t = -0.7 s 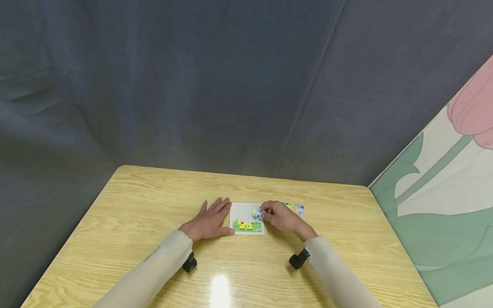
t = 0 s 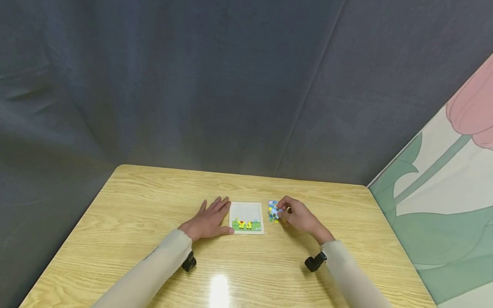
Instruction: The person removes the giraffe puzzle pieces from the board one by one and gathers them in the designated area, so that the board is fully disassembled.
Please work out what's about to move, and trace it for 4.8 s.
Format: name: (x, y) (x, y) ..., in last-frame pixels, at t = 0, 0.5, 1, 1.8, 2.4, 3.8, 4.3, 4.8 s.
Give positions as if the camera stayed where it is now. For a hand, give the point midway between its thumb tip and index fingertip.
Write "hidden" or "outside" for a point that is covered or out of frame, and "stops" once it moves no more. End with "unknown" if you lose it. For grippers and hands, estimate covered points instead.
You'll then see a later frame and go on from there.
blue sky puzzle piece: (275, 211) (295, 213) (300, 218) (300, 220) hidden (300, 221) stops
right hand: (283, 211) (303, 213) (308, 219) (307, 220) (275, 218) (245, 228) (244, 225) (245, 224)

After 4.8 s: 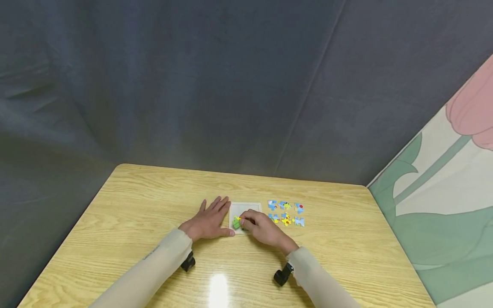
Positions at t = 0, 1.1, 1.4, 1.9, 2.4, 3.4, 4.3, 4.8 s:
green and yellow puzzle piece: (237, 222) (250, 218) (258, 219) (270, 221) (276, 228) (274, 233) hidden hidden
right hand: (244, 224) (257, 219) (267, 221) (279, 226) (285, 234) (279, 231) (253, 228) (253, 228)

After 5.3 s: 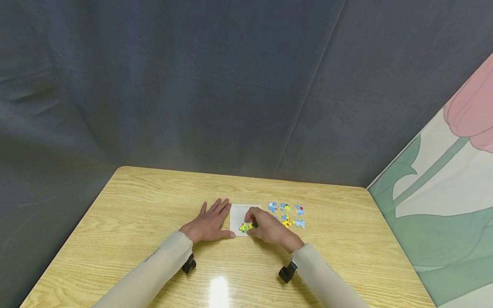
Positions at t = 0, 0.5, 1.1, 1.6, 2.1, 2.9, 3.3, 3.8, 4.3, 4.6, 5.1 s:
giraffe legs puzzle piece: (246, 227) (247, 220) (262, 225) (280, 227) (290, 232) (288, 234) (288, 234) hidden hidden hidden hidden
right hand: (252, 229) (253, 225) (270, 226) (289, 229) (296, 233) (294, 234) (294, 230) (268, 224) (258, 228) stops

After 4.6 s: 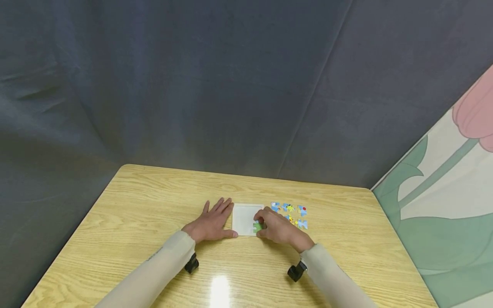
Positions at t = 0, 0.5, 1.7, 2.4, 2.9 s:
green grass puzzle piece: (258, 227) (261, 226) (289, 227) (307, 234) (308, 238)
right hand: (261, 229) (262, 230) (291, 228) (307, 231) (309, 235)

